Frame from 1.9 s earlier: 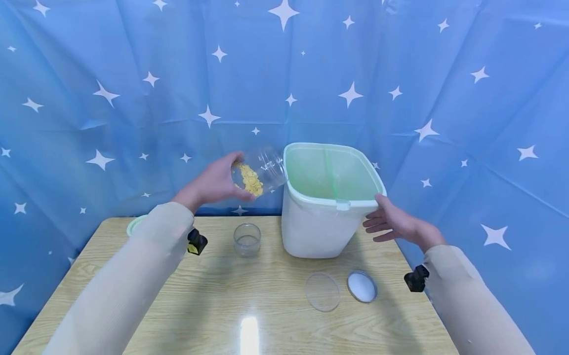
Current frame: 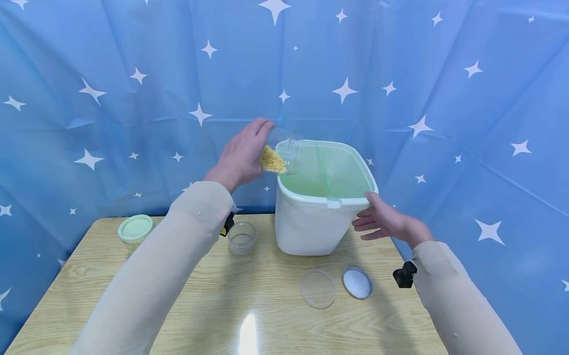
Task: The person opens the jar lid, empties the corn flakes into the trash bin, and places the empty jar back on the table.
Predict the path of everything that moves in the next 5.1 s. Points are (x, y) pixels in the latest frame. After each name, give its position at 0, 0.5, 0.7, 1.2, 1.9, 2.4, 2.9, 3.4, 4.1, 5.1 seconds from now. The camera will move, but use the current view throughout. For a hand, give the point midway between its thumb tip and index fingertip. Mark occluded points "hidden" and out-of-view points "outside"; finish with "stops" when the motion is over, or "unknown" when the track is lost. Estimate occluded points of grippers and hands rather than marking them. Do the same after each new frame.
wide clear plastic jar: (280, 154) (284, 155) (284, 155) (286, 156) (289, 157) (294, 158) (296, 160) (299, 160) (298, 160) (255, 156)
left hand: (273, 144) (274, 143) (274, 144) (277, 146) (279, 146) (284, 147) (288, 147) (291, 146) (284, 144) (253, 154)

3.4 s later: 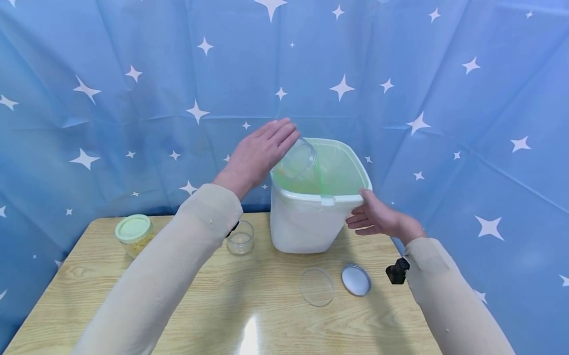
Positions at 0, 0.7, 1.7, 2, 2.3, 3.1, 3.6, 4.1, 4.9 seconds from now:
wide clear plastic jar: (296, 158) (295, 158) (252, 154) (240, 156) (227, 166) (201, 210) (196, 228) (198, 234) (206, 233)
left hand: (288, 144) (281, 141) (250, 152) (237, 157) (222, 169) (202, 215) (199, 234) (203, 243) (209, 242)

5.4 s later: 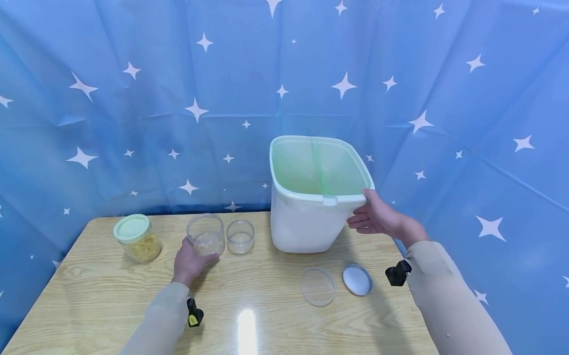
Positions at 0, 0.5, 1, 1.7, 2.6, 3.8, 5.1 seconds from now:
narrower clear jar of corn flakes: (140, 244) (140, 244) (140, 244) (140, 244) (140, 242) (146, 245) (180, 266)
mint green jar lid: (131, 229) (131, 229) (131, 229) (131, 229) (132, 229) (139, 233) (173, 251)
left hand: (209, 247) (207, 247) (193, 252) (142, 266) (146, 251) (154, 249) (189, 264)

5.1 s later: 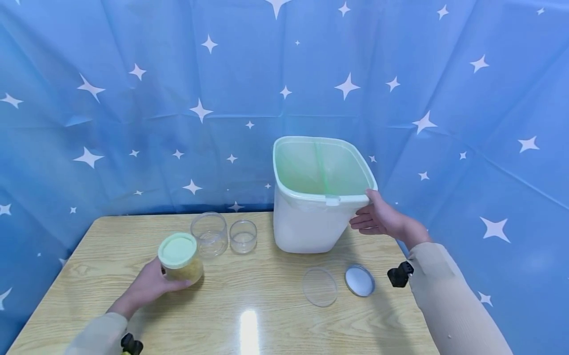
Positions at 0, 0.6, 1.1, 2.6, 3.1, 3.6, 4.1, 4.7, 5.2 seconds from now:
narrower clear jar of corn flakes: (183, 265) (222, 272) (248, 270) (254, 269) stops
mint green jar lid: (177, 249) (222, 257) (250, 256) (264, 256) (266, 258) (265, 260) stops
left hand: (192, 263) (233, 273) (256, 271) (265, 274) stops
right hand: (366, 202) (367, 201) (367, 201) (269, 263) (271, 263) (267, 265) (274, 259) (273, 261) (272, 265)

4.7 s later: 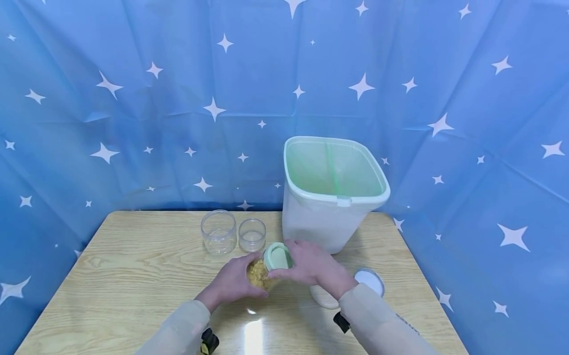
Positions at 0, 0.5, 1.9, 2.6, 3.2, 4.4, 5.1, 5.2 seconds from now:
narrower clear jar of corn flakes: (266, 270) (264, 272) (263, 272) (262, 271) (261, 272) (255, 270) stops
mint green jar lid: (278, 259) (278, 263) (278, 263) (278, 261) (278, 263) (306, 270) (295, 281) (295, 281)
left hand: (274, 277) (272, 278) (270, 277) (270, 276) (269, 278) (259, 275) stops
right hand: (283, 261) (282, 265) (283, 265) (281, 257) (281, 264) (309, 269) (300, 279) (301, 278)

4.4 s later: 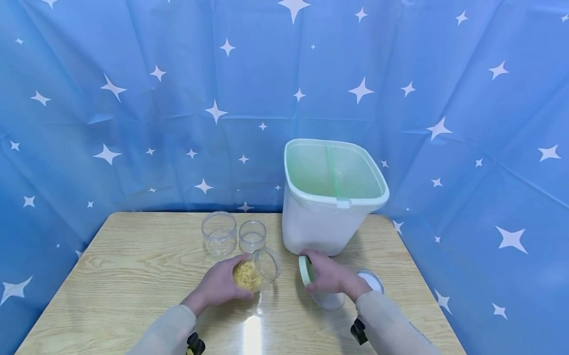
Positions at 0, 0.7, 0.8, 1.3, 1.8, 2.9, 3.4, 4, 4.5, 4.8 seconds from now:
narrower clear jar of corn flakes: (255, 271) (253, 271) (253, 271) (252, 271) (252, 271) (251, 261) (259, 247) (253, 217) (256, 191) (261, 180)
mint green jar lid: (306, 271) (295, 282) (295, 281) (294, 285) stops
left hand: (259, 276) (255, 277) (255, 276) (255, 276) (254, 276) (255, 267) (262, 253) (257, 225) (258, 199) (263, 187)
right hand: (309, 270) (300, 280) (300, 279) (303, 284) (302, 289) (354, 254) (387, 226) (388, 204) (379, 205) (377, 203)

